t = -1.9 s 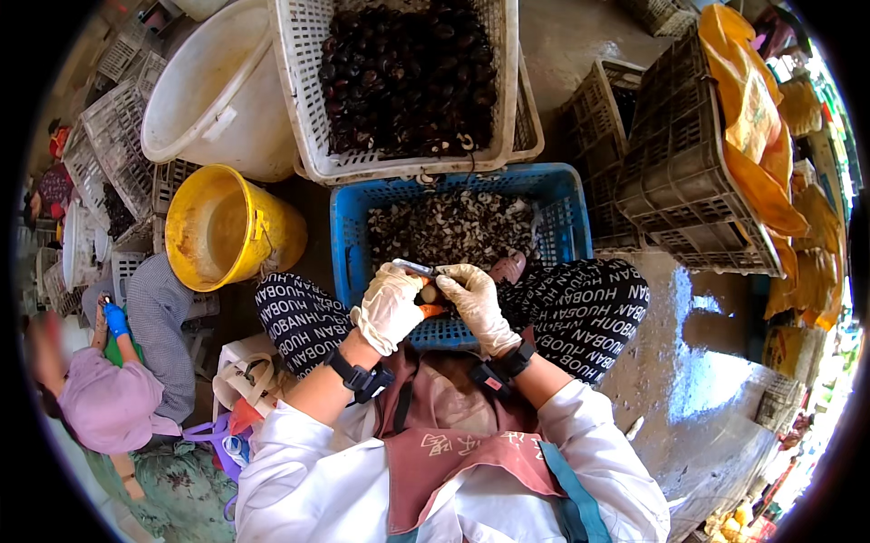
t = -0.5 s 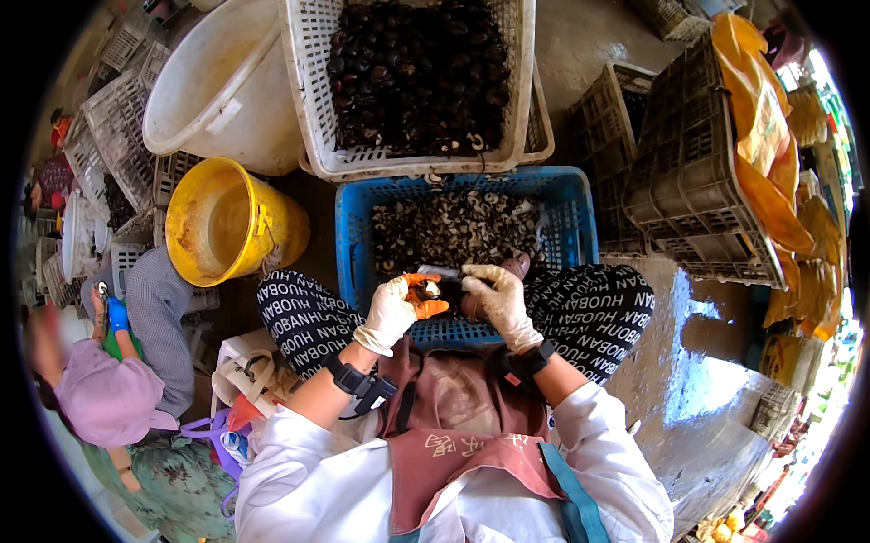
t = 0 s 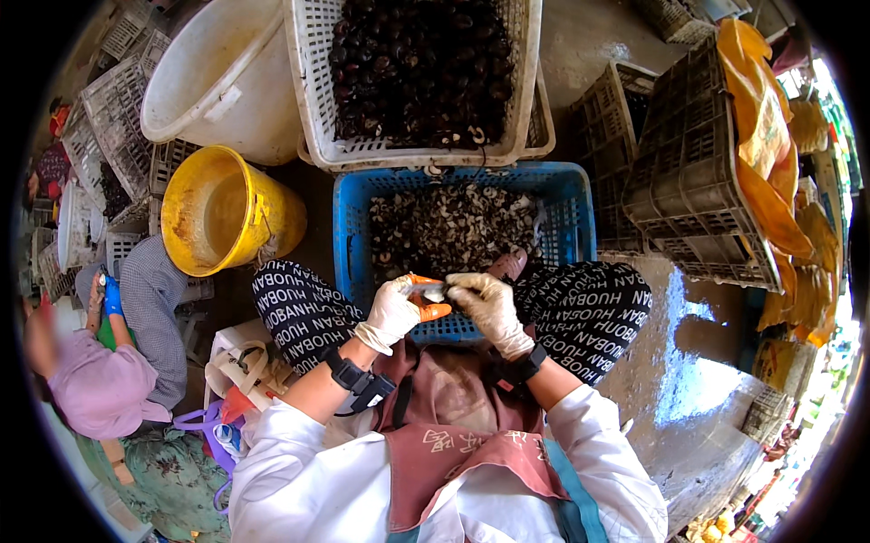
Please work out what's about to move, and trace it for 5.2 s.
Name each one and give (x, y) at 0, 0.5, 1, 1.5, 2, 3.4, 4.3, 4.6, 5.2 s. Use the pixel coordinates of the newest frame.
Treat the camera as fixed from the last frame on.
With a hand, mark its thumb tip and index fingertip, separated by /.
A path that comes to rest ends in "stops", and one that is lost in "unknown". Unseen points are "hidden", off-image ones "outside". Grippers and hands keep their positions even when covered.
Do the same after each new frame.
small metal peeling knife: (435, 286) (463, 266) (460, 269) (449, 271) (433, 278) (443, 287) (437, 280) (444, 277) (452, 272)
left hand: (442, 311)/(439, 287) (437, 303)/(434, 278) (420, 288)/(426, 274) (420, 290)/(429, 271) (418, 292)/(429, 276) (432, 301)/(426, 263) (421, 290)/(429, 279) stops
right hand: (453, 293)/(453, 282) (474, 275)/(477, 265) (476, 277)/(478, 266) (466, 278)/(467, 269) (455, 283)/(455, 274) (457, 288)/(459, 284) (457, 284)/(456, 274) (462, 281)/(462, 272) (470, 279)/(471, 268)

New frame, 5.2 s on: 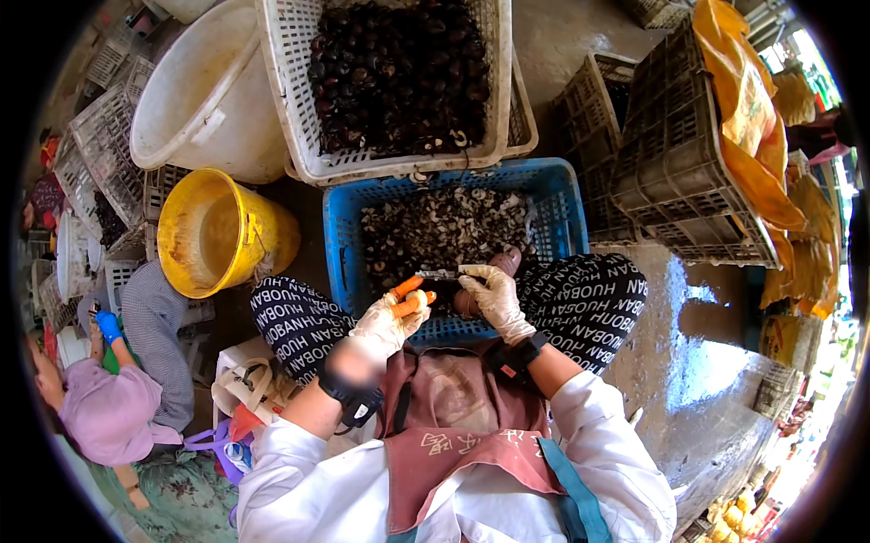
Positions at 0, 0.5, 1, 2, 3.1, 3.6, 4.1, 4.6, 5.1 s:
small metal peeling knife: (443, 274) (435, 284) (423, 287) (448, 263) (456, 256) (414, 257) (430, 275) (435, 278) (432, 282)
water chestnut: hidden hidden hidden hidden (377, 163) (419, 275) (393, 274) (389, 277) (395, 284)
left hand: (412, 298)/(420, 282) (407, 294)/(419, 279) (413, 298)/(421, 287) (359, 163)/(362, 154) (365, 168)/(375, 145) (427, 289)/(426, 256) (410, 291)/(400, 254) (411, 291)/(395, 261) (413, 295)/(396, 269)
right hand: (461, 279)/(461, 269) (452, 285)/(453, 274) (449, 289)/(449, 277) (462, 271)/(458, 276) (465, 260)/(460, 268) (438, 267)/(435, 266) (453, 282)/(453, 272) (459, 284)/(461, 271) (459, 284)/(461, 273)

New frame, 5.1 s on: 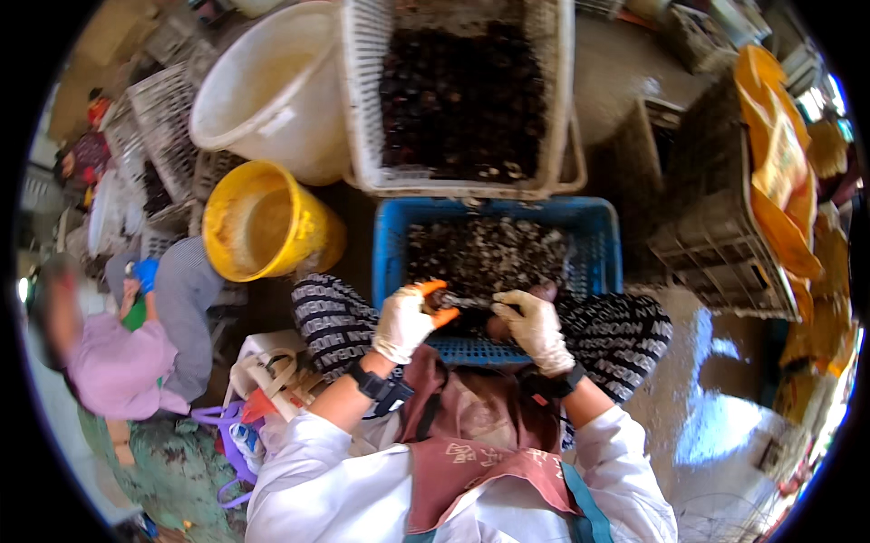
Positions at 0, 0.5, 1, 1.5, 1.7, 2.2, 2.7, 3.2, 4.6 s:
small metal peeling knife: (473, 303) (475, 298) (452, 313) (467, 303) (473, 292) (468, 291) (480, 300) (467, 302) (459, 305)
water chestnut: (439, 299) (445, 297) (453, 306) (453, 311) (456, 311) (449, 303) (450, 316) stops
left hand: (454, 311)/(442, 285) (462, 307)/(446, 294) (462, 326)/(458, 301) (463, 329)/(461, 303) (468, 329)/(461, 302) (464, 317)/(461, 296) (465, 330)/(463, 309) (460, 327)/(456, 307) (456, 311)/(460, 303)
right hand: (499, 308)/(501, 298) (490, 303)/(492, 297) (472, 318)/(475, 307) (485, 310)/(487, 302) (489, 301)/(487, 300) (486, 304)/(485, 295) (497, 307)/(499, 300) (485, 310)/(487, 302) (480, 308)/(481, 302)

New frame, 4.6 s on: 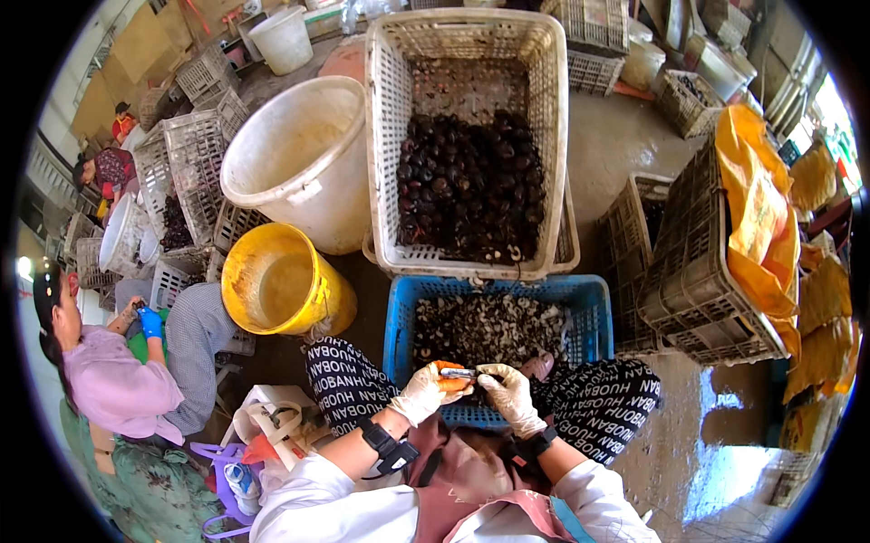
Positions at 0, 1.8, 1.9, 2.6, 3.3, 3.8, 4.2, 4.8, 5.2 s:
small metal peeling knife: (462, 373) (484, 364) (480, 365) (472, 369) (463, 372) (479, 362) (475, 372) (466, 377) (478, 368)
left hand: (459, 379)/(464, 371) (457, 382)/(459, 374) (457, 382)/(458, 374) (458, 380)/(460, 368) (462, 388)/(449, 351) (453, 373)/(466, 364) (458, 377)/(466, 368) (460, 382)/(466, 370) (458, 383)/(465, 376)
right hand: (482, 376)/(482, 371) (496, 373)/(499, 365) (492, 375)/(496, 367) (489, 377)/(492, 368) (485, 378)/(487, 371) (494, 372)/(495, 364) stops

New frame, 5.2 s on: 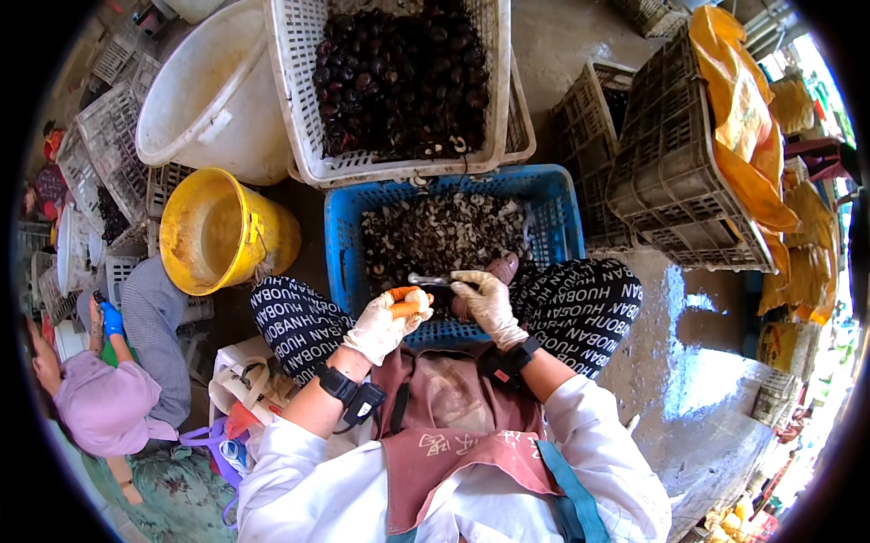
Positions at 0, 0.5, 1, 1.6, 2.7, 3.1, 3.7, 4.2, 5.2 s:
small metal peeling knife: (435, 280) (429, 285) (426, 290) (441, 278) (448, 265) (444, 267) (450, 255) (438, 246) (436, 266)
water chestnut: hidden hidden hidden hidden hidden hidden (379, 172) (401, 237) (407, 283)
left hand: (414, 301)/(422, 291) (413, 302)/(420, 290) (412, 305)/(418, 291) (418, 306)/(415, 271) (374, 192)/(379, 196) (357, 100)/(358, 74) (361, 174)/(376, 157) (408, 255)/(404, 221) (422, 301)/(422, 279)
right hand: (454, 289)/(454, 279) (450, 288)/(449, 279) (449, 291)/(448, 280) (454, 285)/(454, 277) (464, 275)/(460, 274) (460, 274)/(454, 277) (463, 263)/(458, 266) (459, 259)/(460, 249) (456, 275)/(456, 266)

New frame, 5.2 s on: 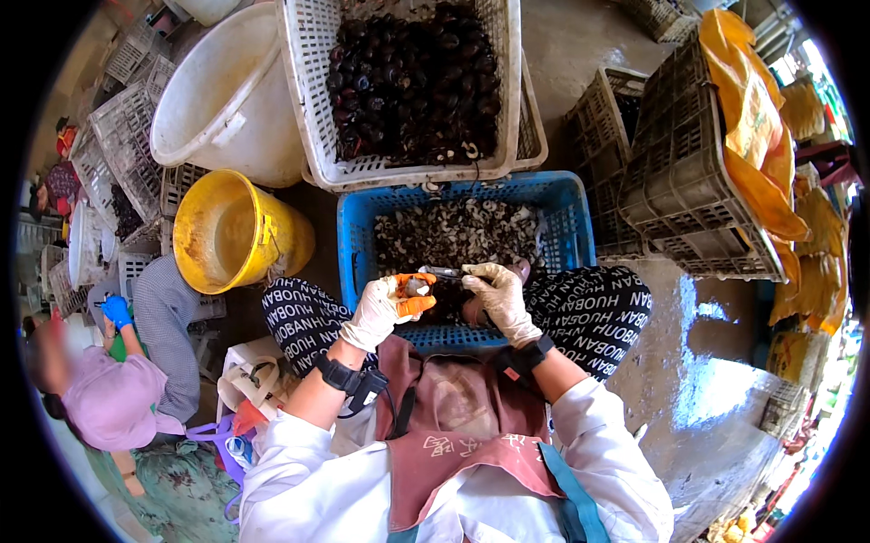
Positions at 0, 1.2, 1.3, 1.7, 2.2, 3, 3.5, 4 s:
small metal peeling knife: (446, 271) (443, 287) (445, 288) (441, 298) (442, 291) (428, 272) (434, 258) (410, 276)
left hand: (430, 306)/(431, 284) (416, 294)/(421, 272) (417, 297)/(423, 277) (426, 320)/(430, 297) (421, 311)/(427, 285) (436, 304)/(434, 282) (437, 308)/(431, 278) (441, 314)/(434, 294)
right hand: (465, 281)/(466, 271) (464, 294)/(463, 283) (467, 295)/(467, 285) (465, 296)/(461, 288) (465, 294)/(463, 282) (446, 280)/(442, 281) (453, 272)/(447, 278) (436, 281)/(436, 283)

